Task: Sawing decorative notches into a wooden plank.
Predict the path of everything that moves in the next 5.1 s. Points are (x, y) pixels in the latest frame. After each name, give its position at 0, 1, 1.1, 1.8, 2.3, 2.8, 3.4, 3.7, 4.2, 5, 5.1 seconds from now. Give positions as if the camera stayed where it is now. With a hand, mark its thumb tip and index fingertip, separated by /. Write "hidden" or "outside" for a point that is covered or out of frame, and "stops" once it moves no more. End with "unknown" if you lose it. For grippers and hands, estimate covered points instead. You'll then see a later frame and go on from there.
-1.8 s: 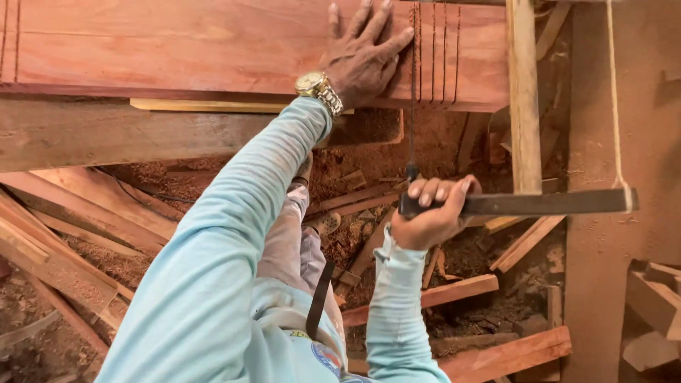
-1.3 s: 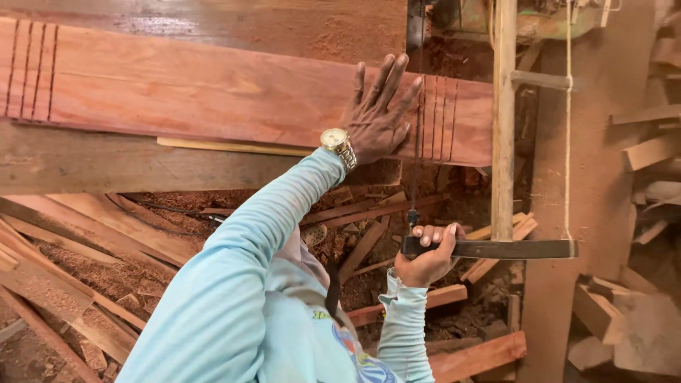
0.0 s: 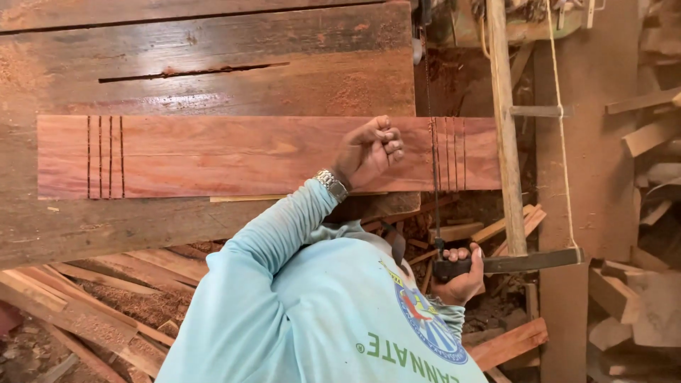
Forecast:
left hand: (380, 133)/(381, 127) (431, 223)/(443, 221) (434, 238)/(449, 236) (385, 266)/(397, 248) (377, 276)/(387, 243) (380, 262)/(418, 255) (381, 282)/(407, 249) (382, 283)/(408, 255) (381, 286)/(421, 268) (409, 250)/(431, 253) (399, 254)/(434, 260)

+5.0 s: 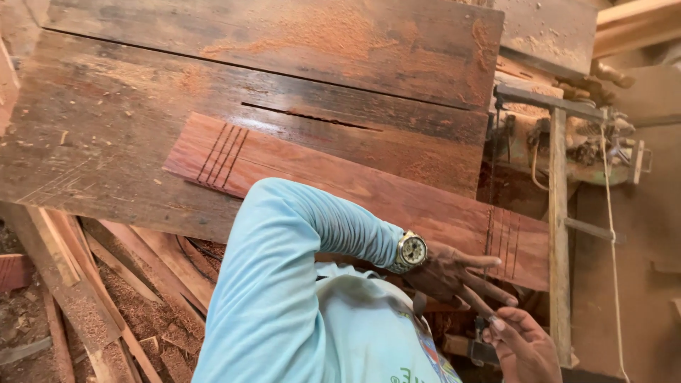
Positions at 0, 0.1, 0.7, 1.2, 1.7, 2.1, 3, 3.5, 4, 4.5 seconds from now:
left hand: (452, 303)/(474, 313) (444, 302)/(479, 317) (486, 256)/(495, 250) (472, 233)/(488, 212) (476, 248)/(482, 230) (479, 251)/(486, 239) (482, 282)/(474, 270) (484, 292)/(481, 285) (461, 245)/(471, 230) (463, 250)/(473, 229)
right hand: (503, 321)/(502, 313) (511, 325)/(508, 313) (506, 316)/(504, 308) (486, 297)/(498, 287) (498, 295)/(505, 288) (507, 289)/(515, 283) (500, 292)/(509, 289) (549, 330)/(544, 332) outside (521, 352)/(521, 342)

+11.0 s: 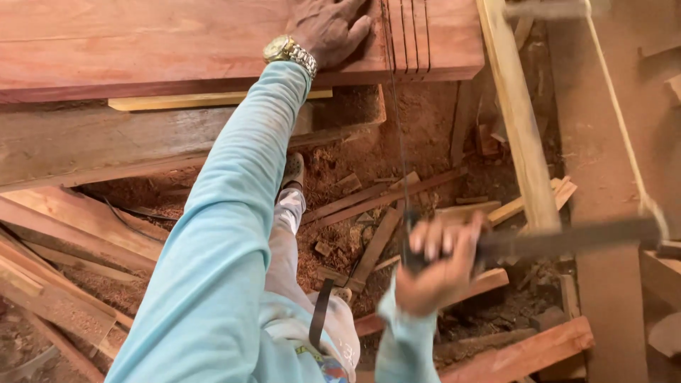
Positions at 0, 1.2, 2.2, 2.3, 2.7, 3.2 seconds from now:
wooden bow saw: (513, 85) (517, 78) (490, 44) (511, 62) (493, 64) (477, 46)
reddish notched wooden plank: (202, 40) (200, 40) (199, 36) (197, 43) (201, 40) (240, 58)
left hand: (366, 13)/outside (364, 15)/outside (363, 17)/outside (364, 16)/outside (363, 20)/outside (80, 16)/(19, 1)
right hand: (472, 232)/(466, 232) (472, 210)/(459, 221) (448, 151)/(443, 154) (462, 180)/(464, 178) (451, 195)/(439, 212) (453, 130)/(447, 133)

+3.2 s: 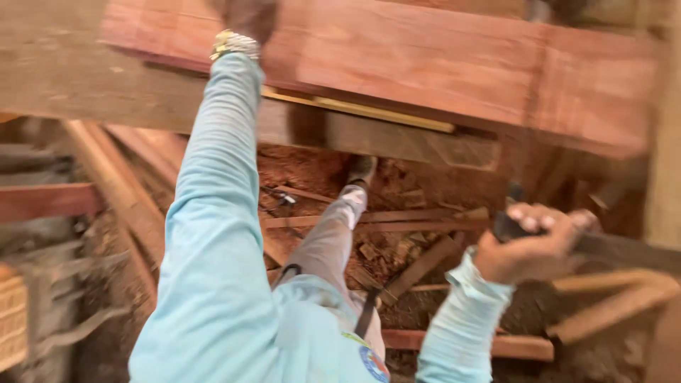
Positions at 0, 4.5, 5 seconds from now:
wooden bow saw: (662, 138) outside outside
right hand: (590, 216)/(580, 216) (628, 342)/(629, 331) (652, 279)/(643, 278)

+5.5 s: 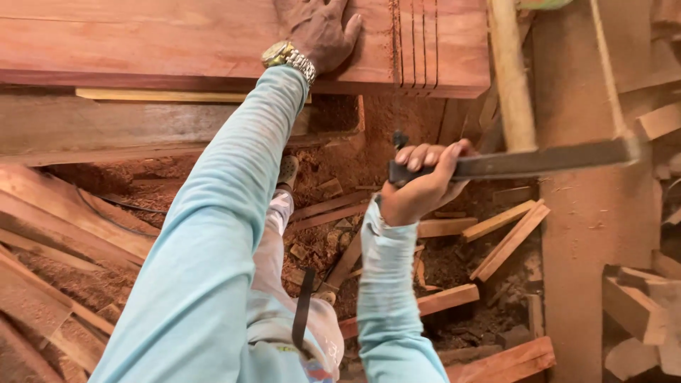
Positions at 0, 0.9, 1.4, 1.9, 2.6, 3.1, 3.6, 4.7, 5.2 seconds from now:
wooden bow saw: (508, 53) (512, 97) (518, 99) (519, 90) (513, 100) (525, 104) (512, 82) (496, 46) (493, 45)
right hand: (456, 157)/(452, 158) (472, 296)/(468, 300) (467, 313)/(464, 309) (478, 255)/(479, 242) (486, 314)/(464, 328) (497, 286)/(476, 301) (484, 220)/(463, 240) (470, 142)/(443, 155) (457, 157)/(437, 174)

